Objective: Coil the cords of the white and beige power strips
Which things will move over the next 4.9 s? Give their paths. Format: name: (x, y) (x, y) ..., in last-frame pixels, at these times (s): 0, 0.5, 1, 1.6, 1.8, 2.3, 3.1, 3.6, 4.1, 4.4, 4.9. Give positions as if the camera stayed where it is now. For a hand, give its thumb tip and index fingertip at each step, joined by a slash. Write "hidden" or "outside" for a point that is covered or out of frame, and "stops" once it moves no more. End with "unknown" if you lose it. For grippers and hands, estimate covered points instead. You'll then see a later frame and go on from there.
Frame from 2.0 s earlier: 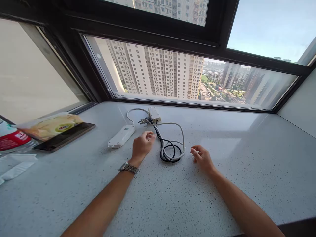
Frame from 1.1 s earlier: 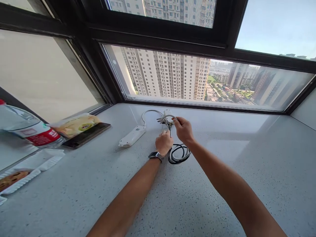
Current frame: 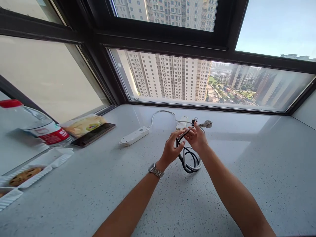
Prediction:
left hand: (184, 141)/(185, 132) (176, 144)/(182, 139) (185, 151)/(189, 145) (190, 186)/(195, 168) (184, 165)/(184, 159) (186, 167)/(180, 167) (196, 156)/(191, 165) (209, 150)/(203, 162) (213, 143)/(210, 154) (203, 135)/(204, 145) (178, 118)/(178, 122)
right hand: (194, 121)/(188, 128) (182, 134)/(184, 139) (180, 150)/(183, 167) (212, 139)/(208, 142) (218, 144)/(223, 154) (220, 144)/(216, 139) (224, 140)/(223, 134) (218, 143)/(217, 134) (212, 148)/(210, 137) (214, 148)/(211, 138) (217, 148)/(214, 142)

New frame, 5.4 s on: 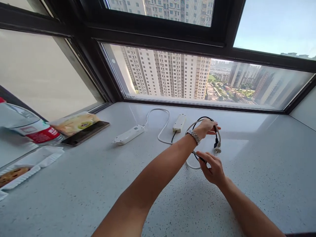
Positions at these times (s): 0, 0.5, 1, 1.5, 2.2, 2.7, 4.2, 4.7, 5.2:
white power strip with grey cord: (129, 135) (131, 135) (130, 135) (130, 135) (129, 135) (129, 135) (138, 129) (135, 126) (129, 119)
beige power strip with black cord: (180, 123) (180, 123) (180, 124) (177, 123) (176, 123) (176, 123) (176, 123) (175, 122) (186, 125)
left hand: (217, 121)/(218, 123) (229, 136)/(224, 148) (187, 159)/(185, 162) (174, 158)/(165, 165) (173, 156)/(169, 158) (176, 179)/(164, 186) (140, 140)/(139, 132) (172, 129)/(171, 120) (191, 133)/(186, 125)
right hand: (201, 161)/(196, 153) (202, 161)/(194, 155) (225, 142)/(228, 138) (237, 147)/(236, 149) (230, 142)/(234, 139) (239, 135)/(236, 134) unknown

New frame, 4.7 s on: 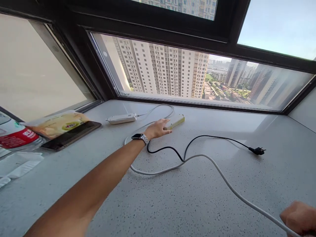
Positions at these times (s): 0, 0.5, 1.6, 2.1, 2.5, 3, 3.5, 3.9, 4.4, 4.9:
white power strip with grey cord: (130, 127) (123, 119) (122, 118) (122, 119) (121, 119) (122, 119) (121, 119) (120, 119) (161, 114) (118, 120)
beige power strip with black cord: (175, 123) (188, 126) (202, 134) (225, 147) (252, 143) (275, 142) stops
left hand: (171, 130)/(169, 121) (191, 134)/(186, 126) (165, 135)/(156, 146) (164, 137)/(155, 148) (165, 138)/(156, 149) (163, 136)/(152, 151) (167, 142)/(166, 134) (199, 179)/(205, 168) unknown

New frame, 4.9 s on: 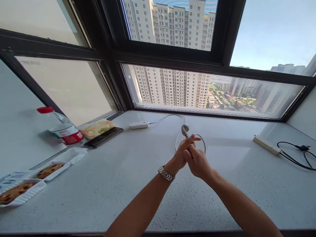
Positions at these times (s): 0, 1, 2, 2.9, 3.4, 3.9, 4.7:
white power strip with grey cord: (139, 125) (155, 125) (195, 139) (193, 150) (199, 135) (188, 149) (186, 148)
left hand: (195, 136)/(195, 148) (172, 126)/(165, 141) (180, 140)/(177, 156) (144, 128)/(143, 136) (168, 138)/(165, 145) (188, 143)/(183, 151) (176, 142)/(174, 151)
right hand: (188, 145)/(192, 151) (179, 174)/(187, 173) (184, 153)/(187, 159) (192, 160)/(189, 146) (194, 141)/(202, 140) (176, 159)/(179, 154) (185, 159)/(178, 153)

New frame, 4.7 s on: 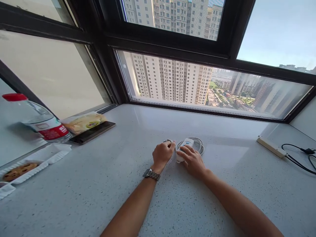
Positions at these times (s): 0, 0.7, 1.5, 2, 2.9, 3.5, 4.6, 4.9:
white power strip with grey cord: (185, 149) (240, 129) stops
beige power strip with black cord: (272, 147) (268, 145) (187, 161) (165, 163) (181, 162) hidden (209, 176) (197, 172)
left hand: (175, 142)/(172, 152) (182, 148)/(176, 157) (204, 162)/(205, 154) (196, 158)/(193, 158) (210, 182)/(208, 179) (168, 109)/(183, 112) (178, 138)/(187, 147) (167, 134)/(171, 141)
right hand: (183, 161)/(176, 153) (258, 141)/(264, 138) (200, 161)/(200, 149) (258, 143)/(257, 148) (262, 139)/(262, 141) (199, 145)/(193, 140) (184, 164)/(192, 168) (183, 187)/(193, 187)

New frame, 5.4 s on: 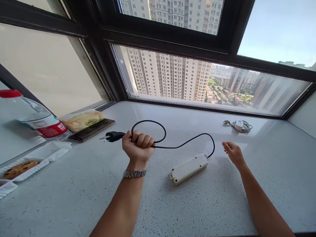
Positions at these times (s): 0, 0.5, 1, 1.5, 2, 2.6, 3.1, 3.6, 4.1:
beige power strip with black cord: (189, 169) (193, 168) (213, 167) (165, 176) (187, 156) (216, 154) (220, 165) (222, 164) (232, 161)
left hand: (131, 131)/(133, 144) (145, 132)/(145, 145) (157, 132)/(155, 144) (179, 134)/(181, 143) (199, 88)/(199, 107) (176, 131)/(174, 141) (186, 145)/(183, 155) (185, 151)/(181, 155) (190, 156)/(188, 153)
right hand: (222, 143)/(221, 147) (221, 138)/(219, 143) (237, 138)/(236, 143) (179, 155)/(179, 161) (189, 162)/(192, 143) (211, 166)/(214, 154) (201, 140)/(193, 143) (182, 163)/(189, 148) (195, 162)/(194, 159)

